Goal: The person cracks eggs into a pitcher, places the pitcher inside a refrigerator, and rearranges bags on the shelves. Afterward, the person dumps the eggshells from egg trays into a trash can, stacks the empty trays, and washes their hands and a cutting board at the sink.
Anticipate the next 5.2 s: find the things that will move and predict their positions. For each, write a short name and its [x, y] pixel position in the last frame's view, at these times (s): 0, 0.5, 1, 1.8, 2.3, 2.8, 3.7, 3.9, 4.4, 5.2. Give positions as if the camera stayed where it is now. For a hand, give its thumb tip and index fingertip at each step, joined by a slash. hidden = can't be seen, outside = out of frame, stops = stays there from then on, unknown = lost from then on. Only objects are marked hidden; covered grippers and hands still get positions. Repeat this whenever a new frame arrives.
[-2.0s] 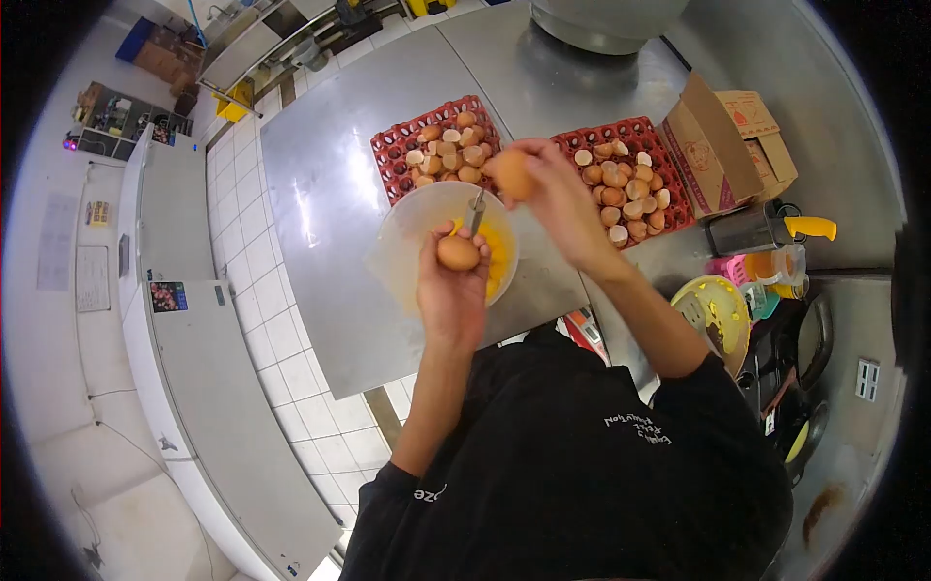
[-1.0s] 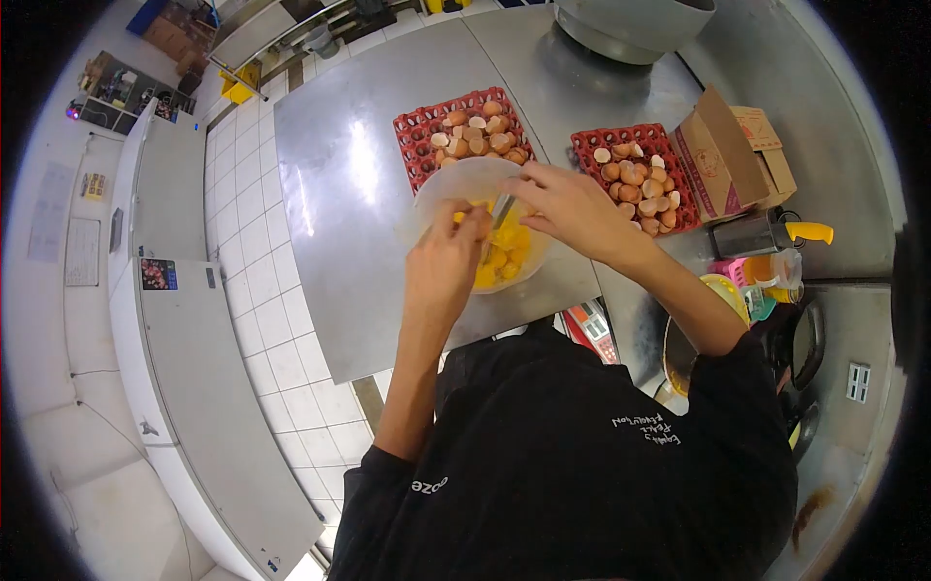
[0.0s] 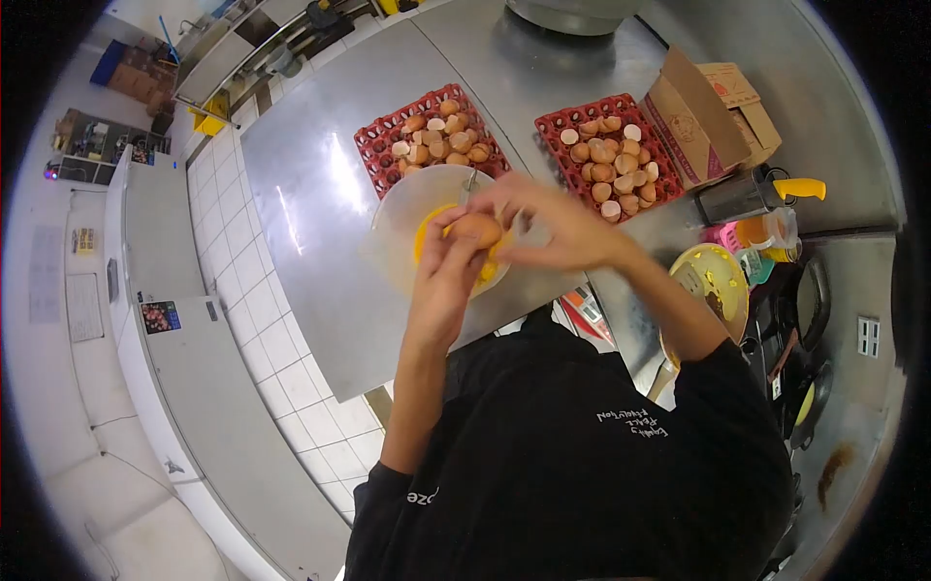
brown egg: [476, 229] [477, 224] [456, 229] [591, 171] [646, 152] hidden hidden hidden hidden hidden
clear plastic pitcher with eggs and whisk: [436, 232] [436, 232] [436, 232] [436, 232] [436, 232] [436, 232] [296, 422] [266, 446] [252, 531] outside
left hand: [462, 228]/[462, 208] [480, 241]/[454, 202] [464, 245]/[453, 211] [426, 250]/[421, 223] [512, 220]/[499, 204] [372, 312]/[372, 314] [344, 528]/[347, 525] [334, 546]/[337, 545] [347, 577]/[355, 578] outside
right hand: [508, 250]/[483, 213] [499, 234]/[492, 200] [444, 194]/[441, 190] [492, 220]/[454, 193] [629, 168]/[628, 145] [539, 209]/[530, 207] [254, 432]/[255, 420] [223, 447]/[231, 438] [218, 529]/[224, 527] outside

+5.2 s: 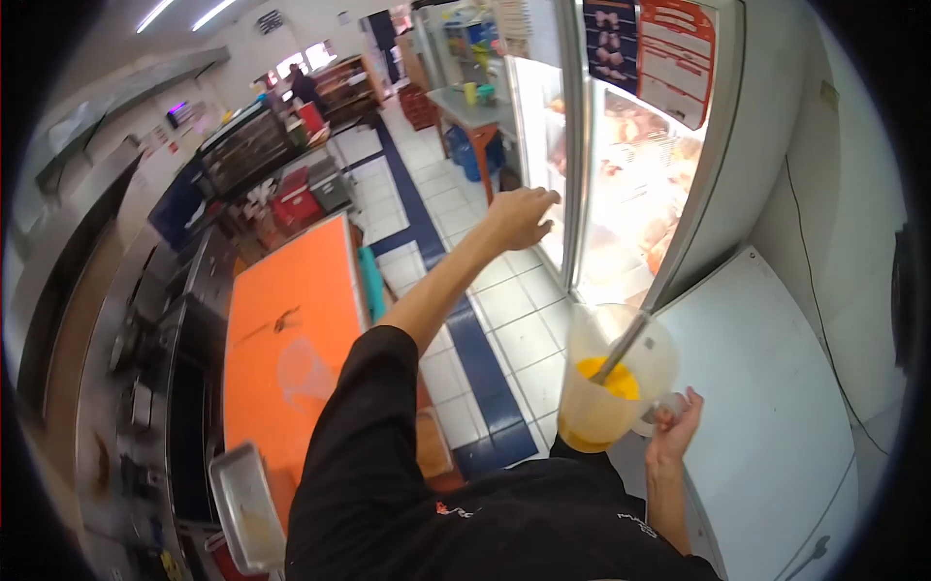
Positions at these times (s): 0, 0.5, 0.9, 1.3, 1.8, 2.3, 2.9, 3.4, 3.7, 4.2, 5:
clear plastic pitcher with eggs and whisk: [612, 378] [593, 246] [566, 242] [484, 279] [435, 270] [535, 181] [602, 54] [636, 38] [677, 54] [691, 82] [729, 101]
glass refrigerator door with posters: [640, 160] [647, 114] [647, 130] [586, 133] [604, 202] [647, 166] stops
shallow rectangular food tray: hidden hidden hidden hidden [694, 87] [694, 87] [702, 82] [667, 57] [667, 57] [667, 57] [708, 84]
left hand: [549, 223]/[556, 201] [575, 119]/[583, 113] [571, 121]/[572, 117] [494, 135]/[499, 118] [476, 173]/[506, 170] [562, 134]/[581, 129] [699, 95]/[707, 95] [651, 44]/[669, 39] [661, 67]/[680, 47] [664, 73]/[679, 55] [699, 109]/[705, 109]
right hand: [695, 388]/[680, 406] [637, 249]/[625, 260] [563, 247]/[551, 248] [437, 288]/[443, 291] [382, 271]/[386, 274] [498, 166]/[504, 173] [585, 31]/[581, 39] [636, 10]/[630, 19] [670, 20]/[672, 27] [717, 41]/[719, 47] [755, 71]/[768, 74]

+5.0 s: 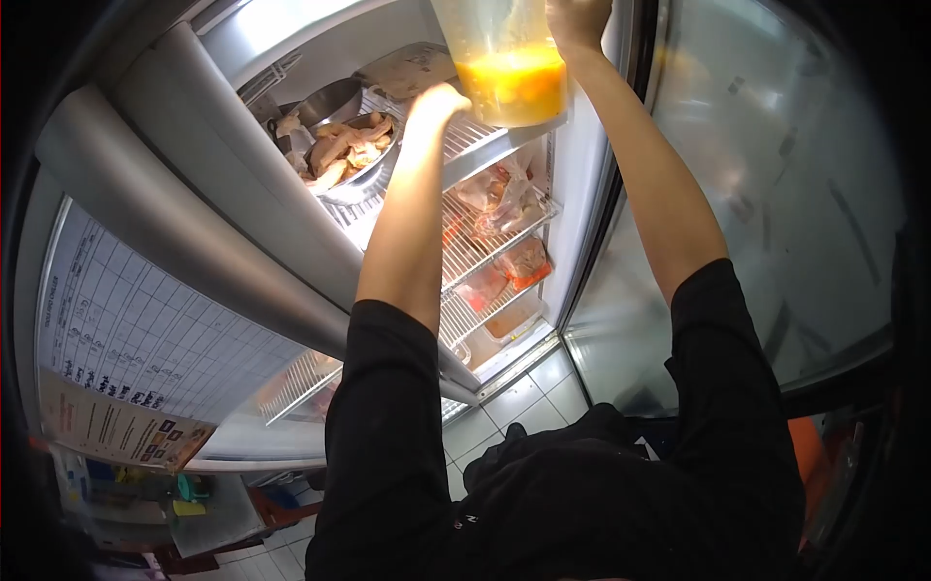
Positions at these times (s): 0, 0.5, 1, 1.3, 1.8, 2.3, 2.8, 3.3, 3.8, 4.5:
clear plastic pitcher with eggs and whisk: [505, 55] [490, 55] [507, 91] hidden hidden hidden hidden hidden hidden hidden
shallow rectangular food tray: [409, 73] [409, 66] [432, 89] hidden hidden hidden hidden hidden hidden hidden
clear bag of pale chicken pieces: [502, 200] [502, 200] [502, 200] [502, 200] [502, 200] [502, 200] [491, 201] [498, 212] [484, 208] [456, 223]
orange-printed bag of yellowish chicken: [417, 198] [417, 198] [417, 198] [417, 198] [417, 198] [417, 198] [417, 198] [473, 194] [486, 196] [505, 199]
left hand: [460, 109]/[441, 105] [470, 117]/[461, 101] [403, 320]/[372, 286] [380, 386]/[346, 372] [514, 266]/[491, 245] [518, 234]/[486, 202] [511, 230]/[481, 204] [507, 222]/[481, 212] [475, 224]/[460, 219] [428, 234]/[423, 241]
right hand: outside [539, 3]/outside [594, 28]/[611, 16] [597, 307]/[599, 303] [615, 371]/[614, 364] [589, 312]/[587, 294] [469, 169]/[474, 160] [445, 174]/[447, 165] [479, 155]/[482, 145] [499, 195]/[516, 169]

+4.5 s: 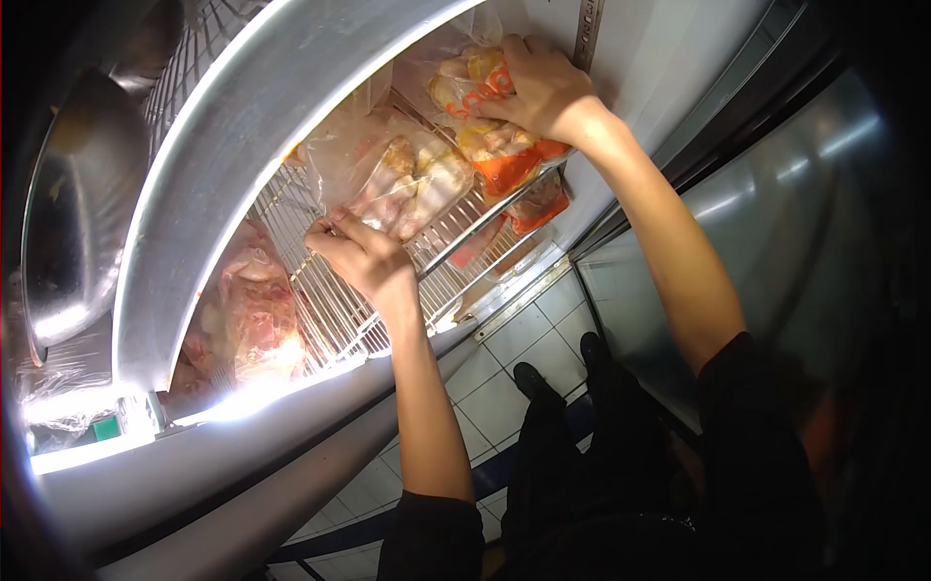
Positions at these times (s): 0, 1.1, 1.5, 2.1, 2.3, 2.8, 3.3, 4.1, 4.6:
clear bag of pale chicken pieces: [393, 174] [355, 193] [347, 192] [344, 179] [344, 175] [338, 179] [345, 190] [367, 194] [386, 191]
orange-printed bag of yellowish chicken: [492, 110] [449, 137] [449, 137] [449, 137] [449, 137] [449, 137] [449, 137] [449, 137] [449, 101]
red-printed bag of raw chicken: hidden [390, 55] [370, 39] [370, 37] [350, 35] [339, 29] [357, 61] [364, 114] [364, 114]
left hand: [336, 212]/[335, 221] [365, 213]/[303, 227] [364, 211]/[315, 227] [375, 211]/[316, 223] [374, 212]/[303, 223] [382, 208]/[298, 231] [379, 212]/[330, 222] [379, 211]/[336, 226] [373, 210]/[347, 226]
right hand: [478, 103]/[510, 50] [382, 76]/[383, 59] [350, 91]/[342, 83] [367, 31]/[369, 0] [344, 42]/[347, 13] [316, 71]/[304, 36] [317, 100]/[334, 91] [351, 79]/[369, 65] outside

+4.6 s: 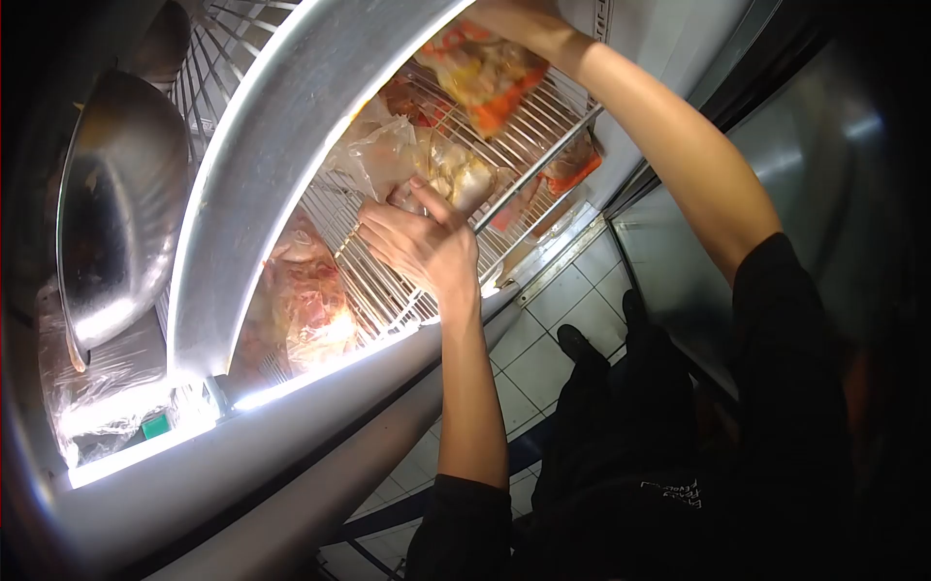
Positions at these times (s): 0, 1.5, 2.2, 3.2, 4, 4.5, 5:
clear bag of pale chicken pieces: [422, 163] [543, 85] stops
orange-printed bag of yellowish chicken: [483, 70] [457, 88] stops
small clear bag of marinated meat: hidden [361, 145] [291, 243] [327, 249] hidden hidden hidden
left hand: [417, 180]/[391, 198] [448, 180]/[417, 178] [460, 188]/[423, 180] [464, 197]/[410, 183] [459, 189]/[421, 178] stops
right hand: outside [345, 139]/[342, 99] [335, 218]/[323, 208] [342, 221]/[306, 203] [346, 99]/[346, 89] [507, 260]/[504, 252] [593, 328]/[592, 324]

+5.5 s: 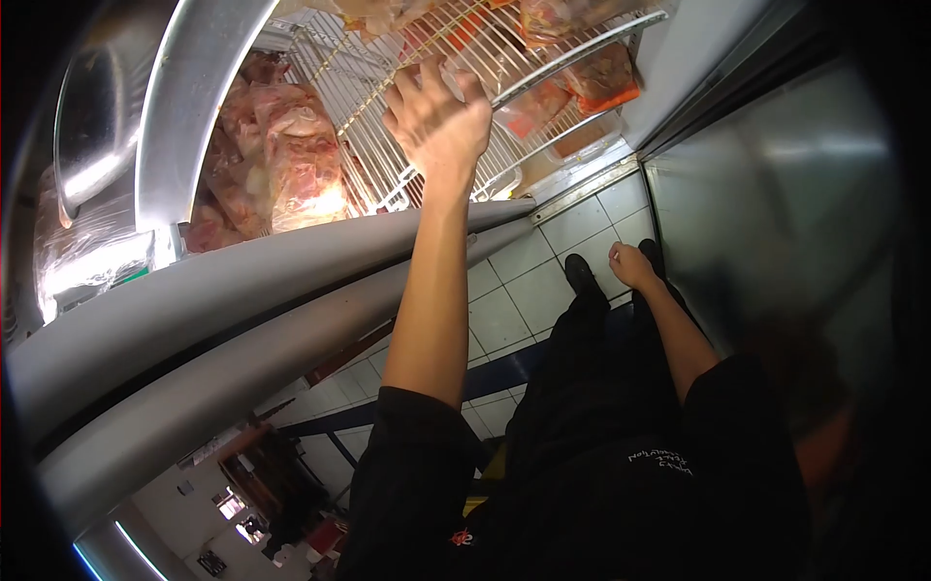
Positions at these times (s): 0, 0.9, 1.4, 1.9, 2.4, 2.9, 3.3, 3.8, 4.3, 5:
glass refrigerator door with posters: [778, 232] [778, 232] [896, 289] hidden [885, 380] [591, 143] outside hidden hidden hidden
left hand: [462, 75]/[432, 55] [486, 84]/[437, 65] [489, 85]/[440, 62] [513, 181]/[470, 142] [528, 347]/[510, 325] [487, 323]/[497, 296] [561, 322]/[561, 316] [842, 194]/[837, 196] unknown
right hand: [612, 261]/[614, 257] [661, 345]/[664, 337] [621, 346]/[627, 335] [582, 397]/[590, 379] [563, 386]/[566, 365] [523, 402]/[516, 380] [771, 361]/[773, 349] [868, 394]/[867, 391] [857, 413]/[850, 431] unknown

